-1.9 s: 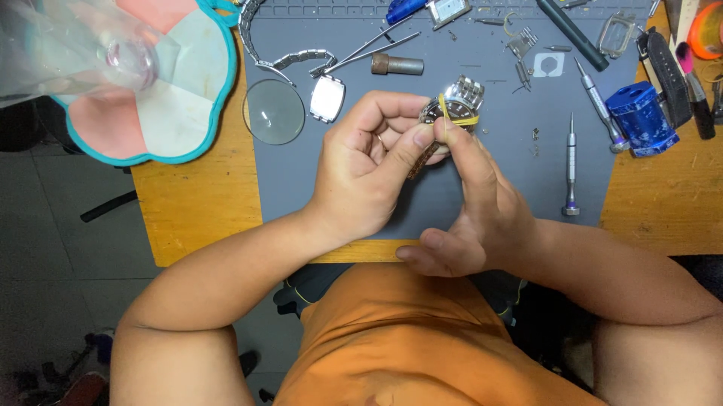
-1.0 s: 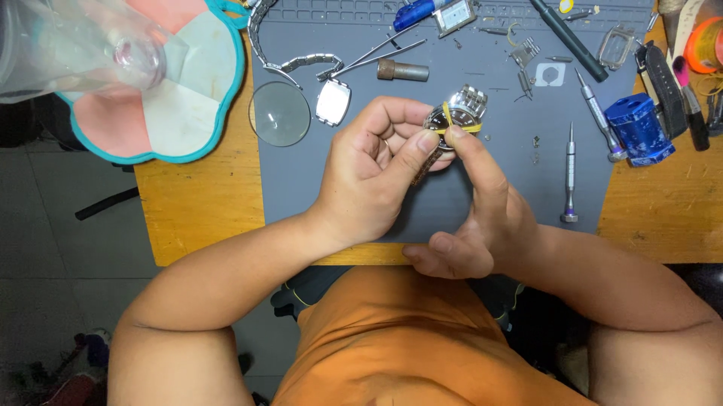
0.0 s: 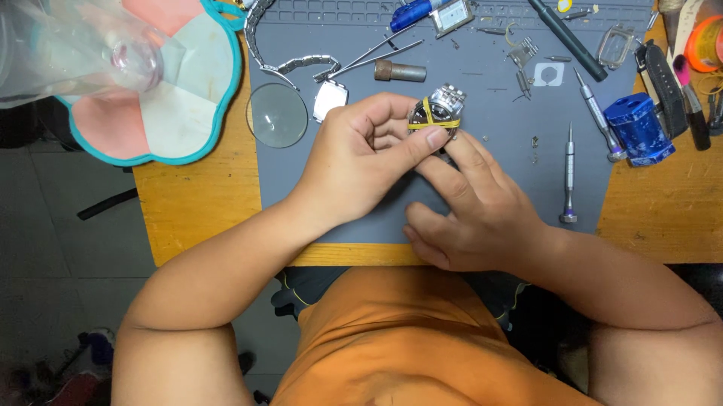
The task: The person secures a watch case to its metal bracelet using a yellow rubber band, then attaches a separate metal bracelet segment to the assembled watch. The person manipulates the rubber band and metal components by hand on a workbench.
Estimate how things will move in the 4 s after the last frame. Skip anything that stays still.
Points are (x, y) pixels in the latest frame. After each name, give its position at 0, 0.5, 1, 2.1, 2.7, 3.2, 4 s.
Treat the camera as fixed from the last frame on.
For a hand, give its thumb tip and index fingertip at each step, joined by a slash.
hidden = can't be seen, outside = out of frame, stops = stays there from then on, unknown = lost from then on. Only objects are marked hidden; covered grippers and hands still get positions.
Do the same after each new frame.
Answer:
steel bracelet watch wrapped with yellow rubber band: (433, 120) (433, 120) (432, 123) (473, 161) (463, 122) (454, 151) (452, 141)
left hand: (440, 136)/(442, 122) (425, 125)/(430, 121) (418, 127)/(426, 126) (461, 156)/(460, 181) (451, 132)/(447, 168) (451, 144)/(420, 185) (440, 148)/(421, 177)
right hand: (407, 225)/(421, 207) (414, 245)/(418, 226) (452, 275)/(450, 244) (490, 165)/(487, 152) (508, 114)/(513, 97) (473, 154)/(451, 128) (521, 125)/(495, 102)

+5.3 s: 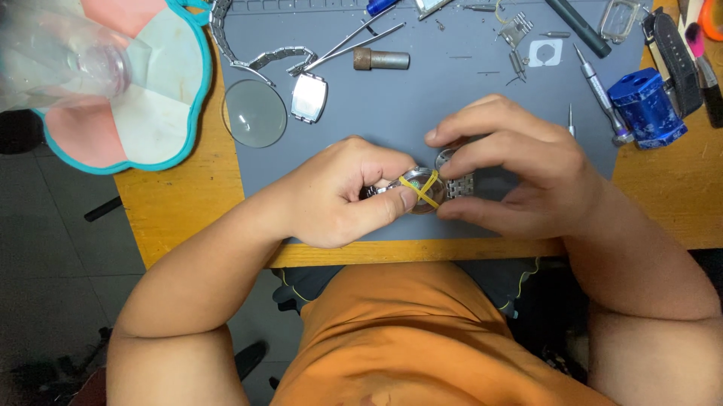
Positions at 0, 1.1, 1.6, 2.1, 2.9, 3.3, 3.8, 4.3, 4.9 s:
steel bracelet watch wrapped with yellow rubber band: (421, 189) (419, 203) (422, 202) (448, 143) (455, 153) (436, 113) (320, 85) (411, 183) (440, 176)
left hand: (411, 195)/(383, 209) (411, 206)/(392, 222) (413, 203)/(406, 223) (410, 152)/(438, 106) (425, 182)/(448, 180) (420, 171)/(434, 92) (312, 126)/(345, 39) (388, 186)/(421, 206) (430, 185)/(443, 191)
right hand: (441, 213)/(446, 170) (440, 225)/(436, 189) (442, 225)/(436, 191) (497, 166)/(455, 117) (495, 154)/(508, 86) (477, 129)/(468, 80) (402, 217)/(386, 212) (525, 79)/(510, 62) (508, 140)/(582, 92)

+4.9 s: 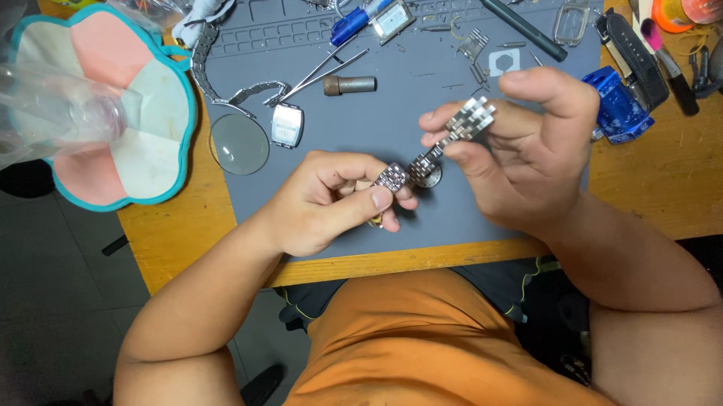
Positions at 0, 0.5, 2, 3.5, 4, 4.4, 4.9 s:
steel bracelet watch wrapped with yellow rubber band: (395, 186) (386, 179) (370, 192) (369, 178) (370, 177) (372, 174) (356, 169)
short steel bracelet link segment: (472, 44) (472, 44) (472, 44) (463, 48) (487, 37) hidden hidden
left hand: (389, 195)/(405, 200) (376, 180)/(389, 195) (366, 172)/(360, 204) (366, 189)/(359, 201) (365, 187)/(359, 200) (366, 183)/(361, 198) (333, 134)/(329, 161)
right hand: (453, 148)/(505, 100) (423, 183)/(427, 153) (387, 186)/(381, 157) (461, 60)/(467, 28) (500, 38)/(493, 32) (455, 89)/(465, 90) (468, 83)/(477, 86)

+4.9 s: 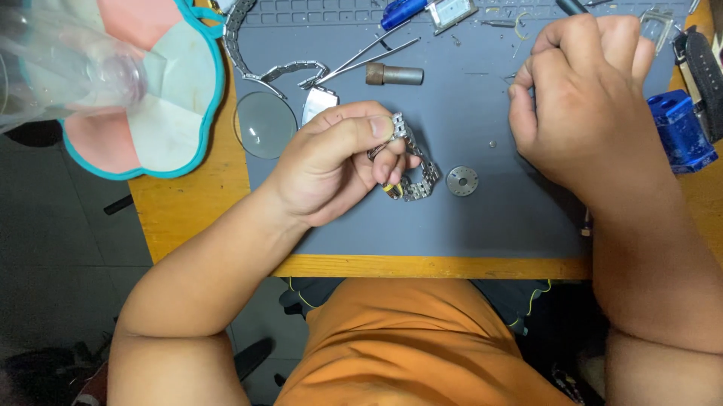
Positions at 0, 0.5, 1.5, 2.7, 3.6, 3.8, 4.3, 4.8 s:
steel bracelet watch wrapped with yellow rubber band: (407, 167) (397, 164) (420, 171) (349, 150) (406, 157) (402, 160) (397, 160) (423, 181)
thin metal bracelet pin: (508, 91) (505, 105) (496, 142) hidden hidden (484, 195) (471, 190) (436, 183)
left hand: (387, 126)/(379, 155) (381, 114)/(392, 134) (406, 156)/(410, 178) (422, 209)/(407, 206) (433, 200)/(420, 198) (403, 171)/(403, 182) (375, 125)/(394, 145) (413, 155)/(420, 173)
right hand: (530, 85)/(540, 90) (528, 90)/(540, 89) (517, 136)/(497, 153) (475, 230)/(452, 222) (490, 187)/(484, 192) (500, 192)/(516, 201) (483, 193)/(494, 203) (452, 193)/(448, 198)

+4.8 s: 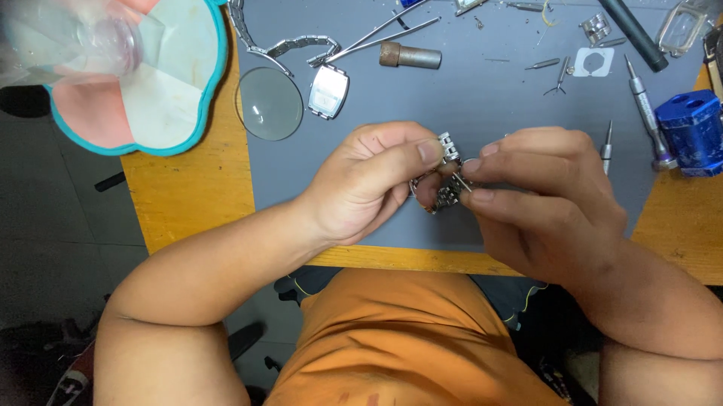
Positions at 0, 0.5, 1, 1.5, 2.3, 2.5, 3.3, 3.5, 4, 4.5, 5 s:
steel bracelet watch wrapped with yellow rubber band: (445, 178) (443, 181) (436, 176) (422, 130) (425, 105) (429, 98) (444, 124) (444, 146) (451, 145) (463, 147) (462, 151)
thin metal bracelet pin: (462, 183) (486, 171) (502, 167) (461, 204) hidden hidden hidden hidden hidden hidden hidden
left hand: (437, 150)/(443, 170) (429, 144)/(443, 161) (416, 133)/(404, 163) (456, 202)/(434, 199) (457, 174)/(427, 180) (463, 157)/(428, 165) (454, 158)/(415, 175) (447, 167)/(425, 169) (451, 156)/(450, 143) (453, 161)/(464, 139) (453, 161)/(461, 138)
right hand: (478, 194)/(475, 200) (505, 185)/(502, 190) (520, 170)/(535, 181) (481, 195)/(480, 202) (475, 175)/(470, 182) (479, 157)/(468, 162) (451, 164)/(451, 141) (454, 165)/(452, 133) (466, 160)/(472, 113) (466, 160)/(475, 111) (461, 169)/(474, 114)

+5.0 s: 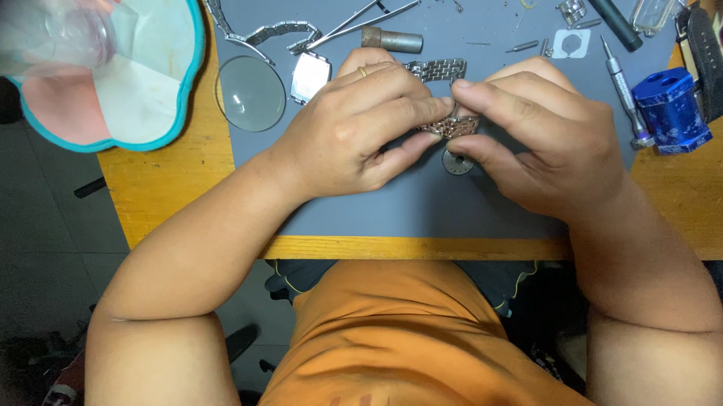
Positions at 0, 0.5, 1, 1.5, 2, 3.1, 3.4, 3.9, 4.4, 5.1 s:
steel bracelet watch wrapped with yellow rubber band: (447, 123) (446, 119) (447, 118) (445, 116) (447, 117) (456, 118) (460, 116) (459, 119) (447, 114) (409, 103)
left hand: (439, 132)/(446, 108) (439, 132)/(446, 108) (441, 128)/(448, 104) (440, 126)/(441, 109) (445, 125)/(443, 108) (454, 127)/(449, 111) (452, 127)/(449, 110) (454, 127)/(452, 114) (450, 121)/(461, 80) (390, 104)/(431, 32)
right hand: (447, 143)/(459, 85) (450, 133)/(455, 93) (455, 127)/(459, 94) (462, 122)/(459, 97) (463, 117)/(460, 99) (472, 126)/(469, 106) (469, 123)/(489, 68) (460, 133)/(471, 105) (474, 149)/(480, 113) (503, 75)/outside

